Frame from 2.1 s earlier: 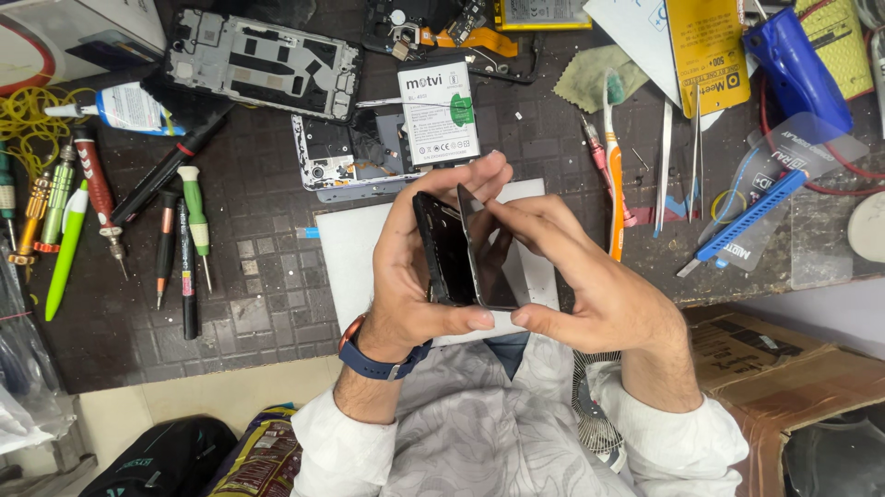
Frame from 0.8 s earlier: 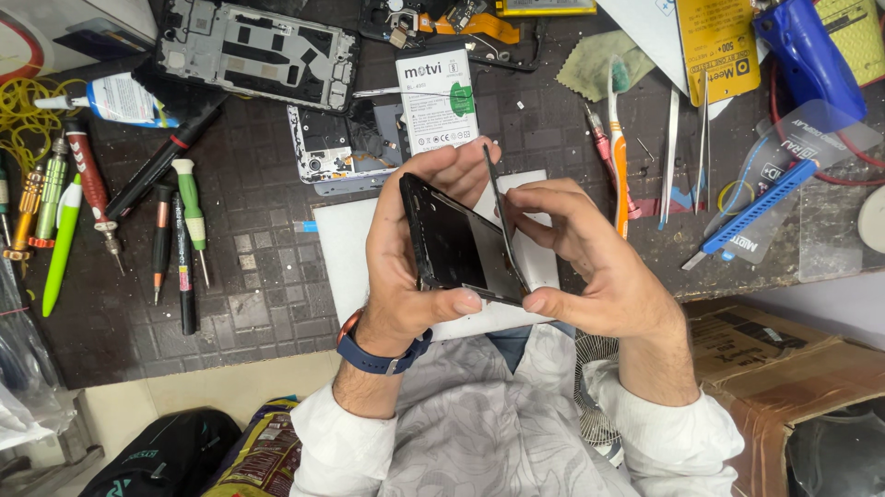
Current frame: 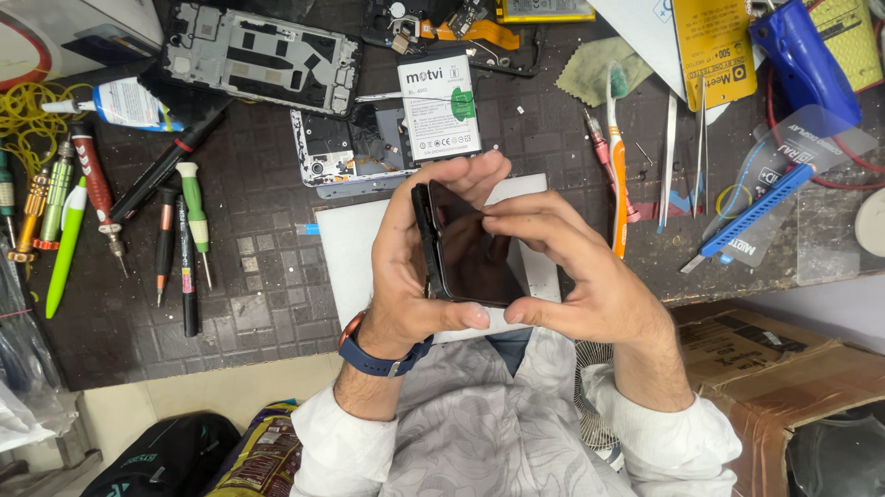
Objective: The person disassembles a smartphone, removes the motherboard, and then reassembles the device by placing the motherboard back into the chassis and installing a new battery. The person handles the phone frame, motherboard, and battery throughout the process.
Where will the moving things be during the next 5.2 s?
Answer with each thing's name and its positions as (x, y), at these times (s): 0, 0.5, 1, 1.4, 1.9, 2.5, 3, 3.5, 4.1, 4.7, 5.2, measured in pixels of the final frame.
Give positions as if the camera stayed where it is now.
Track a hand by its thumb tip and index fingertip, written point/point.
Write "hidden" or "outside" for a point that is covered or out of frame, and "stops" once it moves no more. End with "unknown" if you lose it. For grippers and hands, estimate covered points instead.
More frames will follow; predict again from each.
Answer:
smartphone chassis with screen: (467, 248) (461, 249) (435, 224) (496, 213) (465, 244) (434, 237) (439, 238) (457, 245) (453, 246) (463, 252) (584, 243)
green motherboard with copper foil: hidden hidden hidden (419, 232) hidden hidden hidden hidden hidden hidden (384, 231)
left hand: (493, 320)/(458, 171) (475, 311)/(448, 189) (429, 256)/(420, 158) (406, 207)/(425, 150) (448, 224)/(491, 160) (413, 203)/(462, 153) (420, 204)/(464, 152) (443, 213)/(486, 158) (379, 192)/(491, 160) (373, 205)/(481, 155) (312, 199)/(394, 149)
right hand: (508, 324)/(494, 225) (504, 320)/(482, 241) (476, 295)/(476, 221) (566, 246)/(514, 226) (547, 255)/(491, 245) (500, 361)/(496, 317) (515, 351)/(519, 338) (512, 311)/(527, 301) (530, 260)/(560, 213) (523, 292)/(514, 274) (646, 271)/(641, 251)

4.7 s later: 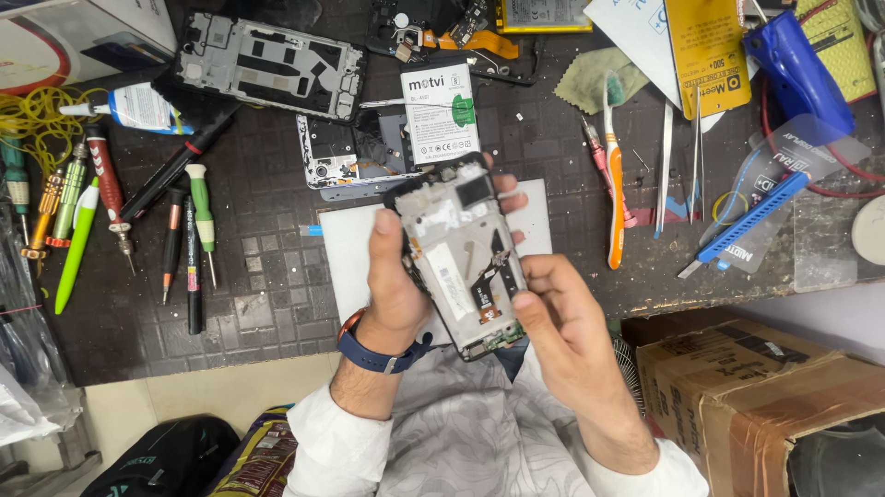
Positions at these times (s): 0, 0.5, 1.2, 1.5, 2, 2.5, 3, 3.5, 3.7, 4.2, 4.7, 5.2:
smartphone chassis with screen: (462, 255) (581, 248) (501, 277) (462, 279) (465, 274) (469, 275) stops
green motherboard with copper foil: hidden (385, 233) (287, 294) (261, 332) (319, 323) (396, 352) (401, 337) (452, 317) (459, 322) (396, 277) (415, 277) (423, 274)
left hand: (375, 207)/(480, 162) (317, 201)/(396, 155) (187, 298)/(265, 223) (162, 314)/(248, 289) (278, 286)/(307, 272) (396, 331)/(382, 294) (438, 341)/(389, 301) (464, 346)/(397, 299) (458, 338)/(415, 297) (394, 283)/(367, 247) (411, 280)/(397, 244) (419, 275)/(405, 239)
right hand: (520, 295)/(511, 277) (641, 276)/(636, 257) (574, 279)/(562, 257) (515, 259)/(497, 240) (510, 254)/(497, 228) (430, 400)/(435, 359) (444, 400)/(451, 368) (491, 324)/(500, 298) (499, 321)/(506, 293) (526, 293)/(530, 272) (532, 263)/(535, 251) (528, 262)/(532, 254)

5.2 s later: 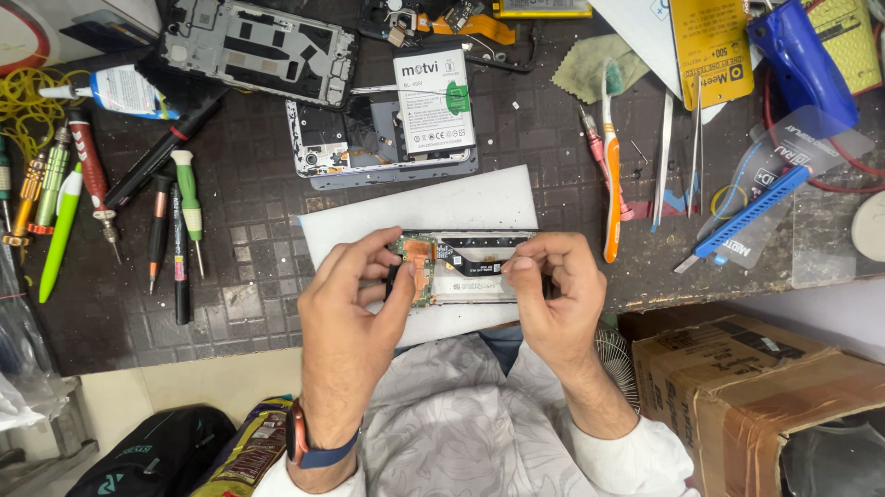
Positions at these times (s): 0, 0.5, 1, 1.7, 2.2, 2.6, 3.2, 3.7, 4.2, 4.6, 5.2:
left hand: (410, 268)/(397, 231) (418, 263)/(403, 240) (399, 252)/(386, 235) (407, 252)/(391, 233) (413, 249)/(384, 231) (411, 247)/(383, 235) (418, 257)/(400, 226) (421, 273)/(393, 229) stops
right hand: (523, 257)/(528, 248) (522, 261)/(529, 253) (526, 260)/(530, 254) (525, 262)/(532, 257) (524, 262)/(531, 257) (525, 262)/(532, 257) (525, 262)/(532, 258) (523, 262)/(531, 258) (523, 264)/(530, 260) (532, 278)/(539, 272) (482, 318)/(497, 224)

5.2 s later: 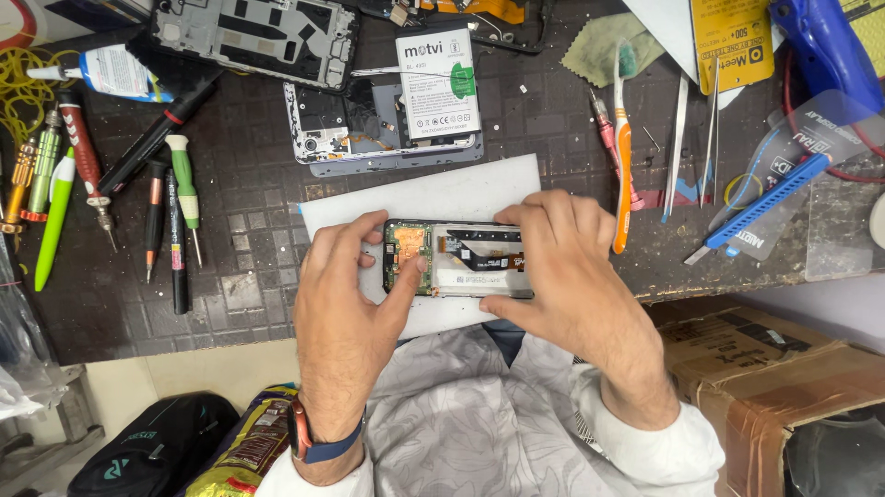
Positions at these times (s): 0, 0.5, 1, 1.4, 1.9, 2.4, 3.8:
smartphone chassis with screen: (467, 258) (466, 262) (455, 232) (467, 237) stops
green motherboard with copper foil: (408, 257) (406, 258) (435, 187) (459, 186) (466, 193) stops
left hand: (423, 265)/(383, 218) (420, 265)/(381, 224) (436, 206)/(461, 173) (458, 195)/(483, 176) (486, 229)/(486, 182) stops
right hand: (486, 310)/(502, 213) (487, 304)/(497, 224) (448, 304)/(505, 227) (486, 247)/(539, 181) (499, 218)/(530, 176) (504, 206)/(523, 169) (500, 206)/(507, 174)

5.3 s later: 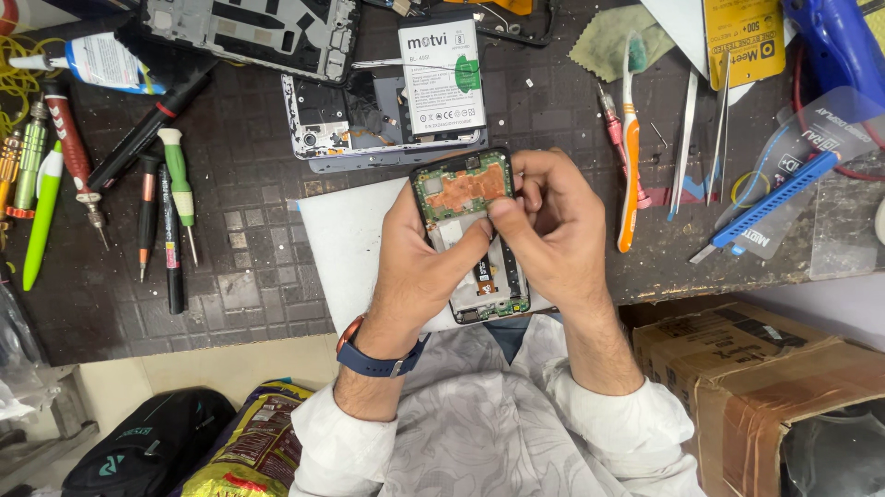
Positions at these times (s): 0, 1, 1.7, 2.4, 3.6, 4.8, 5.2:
smartphone chassis with screen: (470, 236) (588, 288) (530, 270) (525, 268) (548, 273) (418, 247) (423, 250)
green motherboard with copper foil: (462, 186) (486, 310) (504, 323) (506, 315) (506, 342) (350, 197) (366, 193)
left hand: (486, 220)/(477, 176) (517, 306)/(498, 247) (515, 246)/(514, 214) (510, 255)/(519, 222) (471, 253)/(522, 210) (344, 211)/(422, 182) (352, 203)/(433, 182)
right hand: (502, 201)/(510, 169) (690, 283)/(718, 264) (544, 237)/(555, 209) (530, 243)/(556, 221) (616, 208)/(619, 189) (499, 314)/(528, 263) (510, 315)/(519, 271)

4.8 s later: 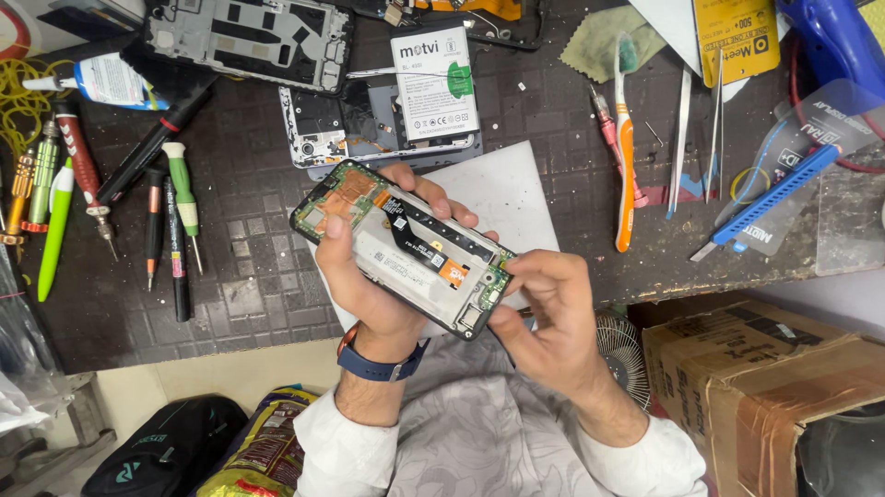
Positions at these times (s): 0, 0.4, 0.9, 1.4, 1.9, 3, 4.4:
smartphone chassis with screen: (407, 248) (412, 251) (423, 252) (424, 253) (422, 255) (439, 254) (429, 247)
green motherboard with copper foil: (339, 202) (354, 197) (376, 191) (379, 190) (383, 187) (424, 191) (394, 185)
white Motvi battery: (434, 83) (434, 83) (434, 83) (434, 83) (434, 83) (434, 83) (426, 59)
left hand: (331, 216)/(409, 185) (338, 207)/(420, 185) (371, 197)/(444, 193) (368, 194)/(446, 192) (361, 195)/(437, 195) (360, 205)/(499, 179) (370, 210)/(456, 171)
right hand: (490, 313)/(518, 262) (500, 314)/(509, 270) (496, 327)/(501, 283) (491, 334)/(507, 274) (477, 344)/(493, 292) (580, 224)/(579, 222) (406, 107)/(466, 85)

